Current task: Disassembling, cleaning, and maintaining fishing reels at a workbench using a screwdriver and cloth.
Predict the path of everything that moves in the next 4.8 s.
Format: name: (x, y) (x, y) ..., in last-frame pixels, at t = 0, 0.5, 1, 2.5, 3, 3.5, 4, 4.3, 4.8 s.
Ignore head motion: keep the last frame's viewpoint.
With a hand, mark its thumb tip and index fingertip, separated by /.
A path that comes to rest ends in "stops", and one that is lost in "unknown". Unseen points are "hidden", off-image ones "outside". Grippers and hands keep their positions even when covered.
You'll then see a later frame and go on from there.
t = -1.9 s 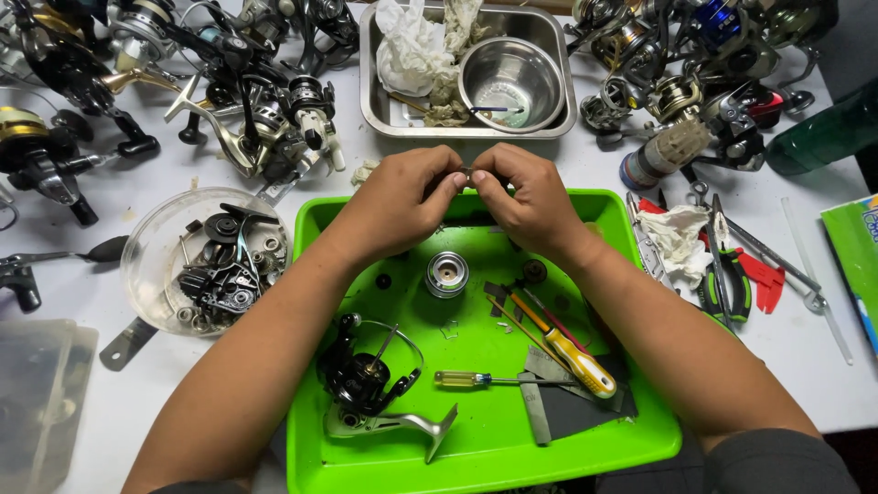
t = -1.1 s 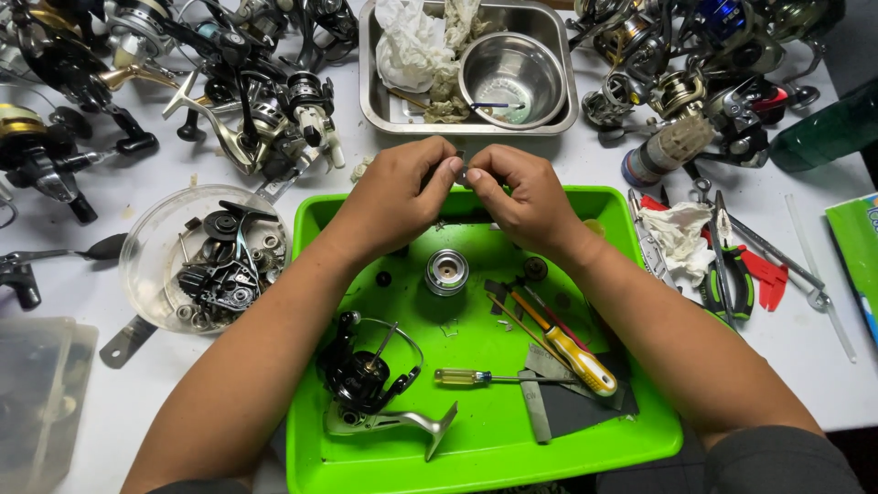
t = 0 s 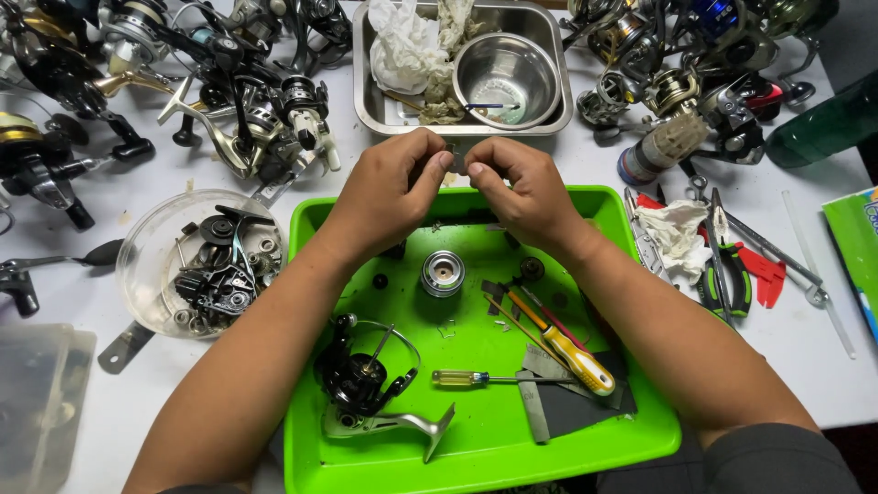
small gray sandpaper piece: (451, 151) hidden hidden hidden hidden hidden (458, 168) hidden hidden
left hand: (444, 154)/(448, 166) (454, 175)/(459, 177) (453, 173)/(459, 177) (451, 169)/(453, 178) (453, 167)/(453, 180) (453, 173)/(456, 179) (452, 169)/(455, 181) (451, 172)/(456, 185) (453, 176)/(454, 187)
right hand: (473, 162)/(464, 171) (473, 168)/(465, 183) (474, 164)/(467, 182) (470, 165)/(464, 182) (471, 169)/(465, 184) (470, 171)/(466, 188) (469, 171)/(466, 191) (466, 177)/(466, 195) (467, 179)/(464, 197)

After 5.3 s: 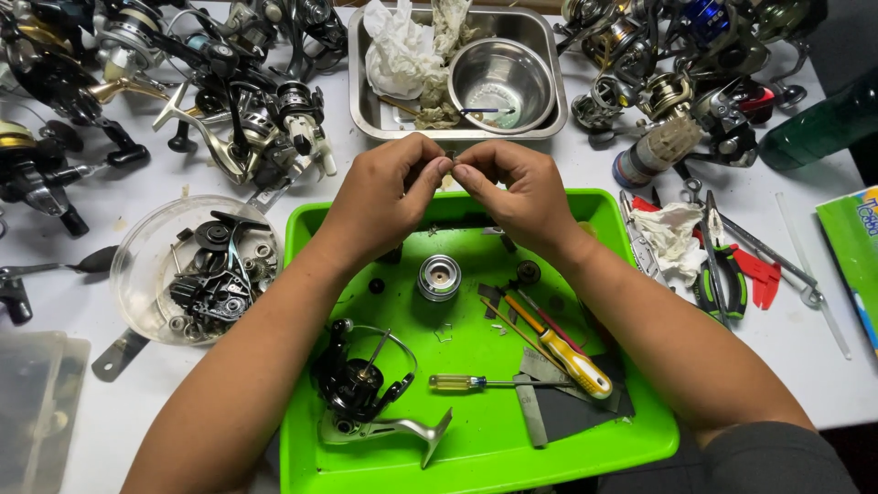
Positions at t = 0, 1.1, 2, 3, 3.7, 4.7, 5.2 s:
right hand: (462, 164)/(455, 166) (473, 152)/(474, 140) (459, 165)/(451, 171) (461, 163)/(457, 171) (455, 170)/(451, 182) stops

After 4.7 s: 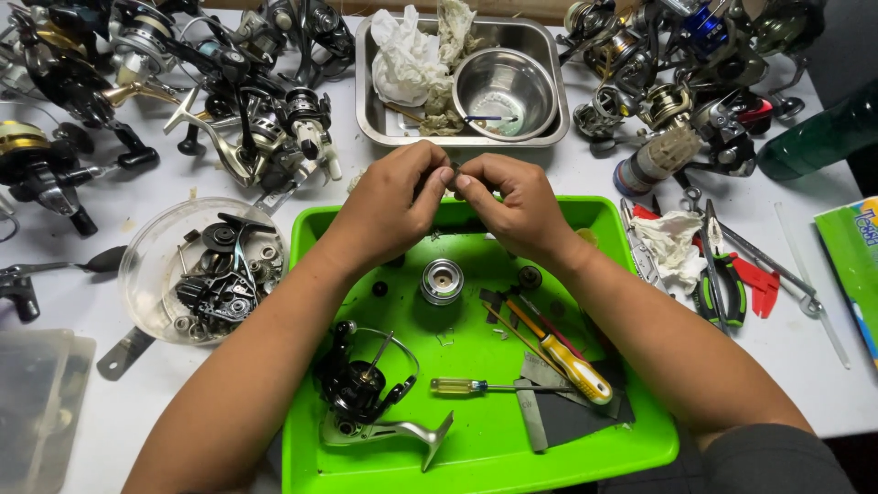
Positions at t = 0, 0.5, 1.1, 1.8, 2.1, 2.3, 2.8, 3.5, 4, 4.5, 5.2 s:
right hand: (462, 173)/(452, 187) (459, 181)/(454, 193) (462, 181)/(456, 192) (457, 185)/(453, 195) (454, 190)/(452, 200) (456, 190)/(455, 199) (456, 191)/(452, 201) (457, 189)/(453, 199) (457, 183)/(451, 193) (461, 182)/(453, 190) (463, 178)/(456, 189)

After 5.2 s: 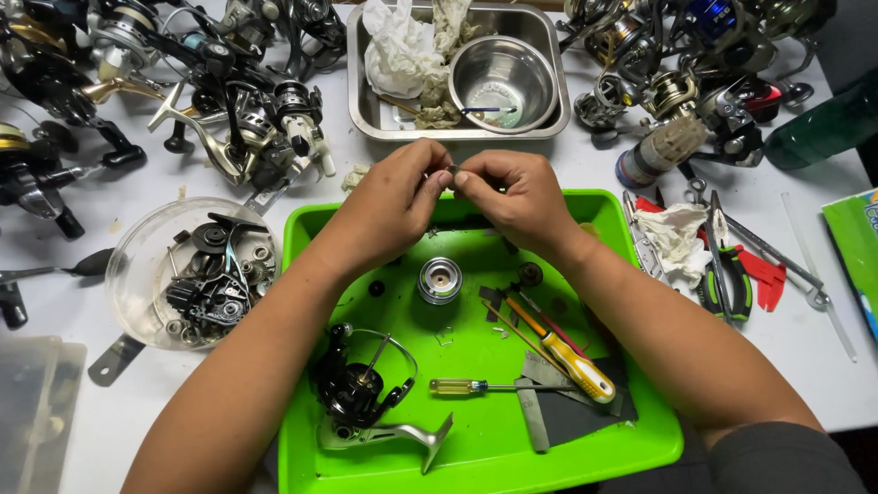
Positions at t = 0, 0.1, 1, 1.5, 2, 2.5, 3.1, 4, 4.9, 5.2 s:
small metal washer: (454, 172) (453, 173) (451, 175) (452, 175) (455, 174) (454, 173) (453, 173) (465, 173) (476, 272) (469, 278)
left hand: (446, 170)/(448, 172) (446, 170)/(444, 177) (444, 171)/(446, 177) (443, 172)/(445, 175) (445, 174)/(446, 174) (444, 173)/(447, 174) (444, 178)/(446, 176) (435, 149)/(437, 169) (424, 229)/(406, 239) (405, 273)/(389, 286)
right hand: (460, 173)/(453, 185) (457, 180)/(450, 192) (455, 183)/(447, 189) (456, 181)/(448, 189) (457, 177)/(453, 189) (458, 176)/(451, 188) (458, 174)/(453, 187) (472, 163)/(469, 183) (481, 262)/(495, 267) (477, 211)/(509, 216)

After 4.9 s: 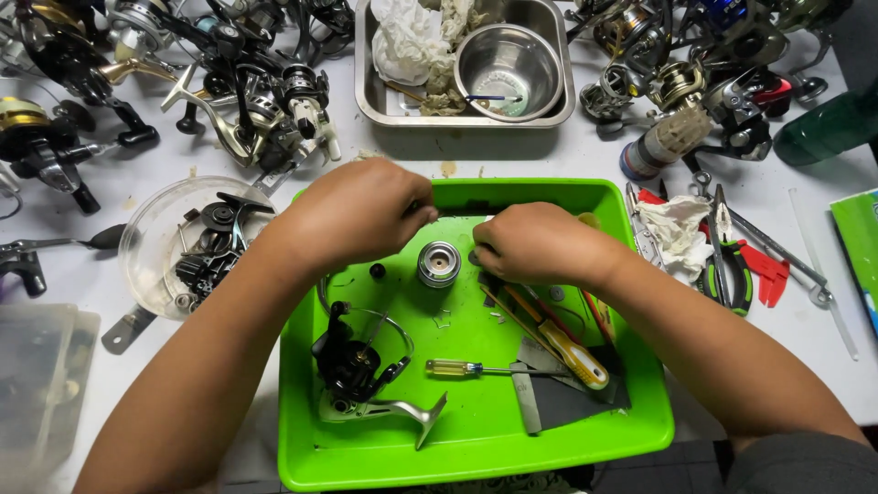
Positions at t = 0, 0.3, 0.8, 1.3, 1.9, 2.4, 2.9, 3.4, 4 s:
crumpled white tissue: (409, 41) (409, 41) (398, 33) outside outside outside outside outside outside
left hand: (425, 211)/(407, 221) (406, 254)/(390, 266) (402, 307)/(384, 291) outside outside outside outside outside outside
right hand: (481, 247)/(495, 253) (478, 195)/(510, 201) (405, 57)/(425, 20) outside outside outside (398, 4)/outside (401, 0)/outside outside

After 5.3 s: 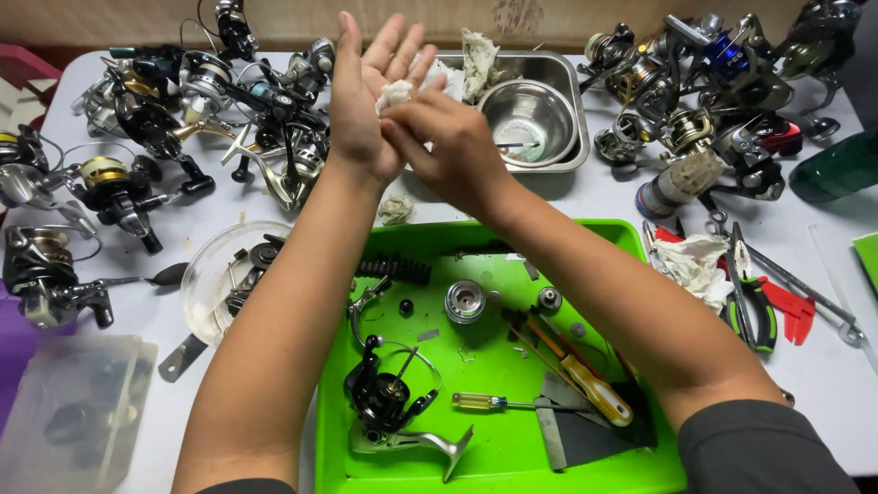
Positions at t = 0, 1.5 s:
crumpled white tissue: (397, 99) (431, 141)
left hand: (343, 24)/(404, 19) (182, 48)/(160, 15)
right hand: (385, 125)/(385, 123) (479, 144)/(433, 73)

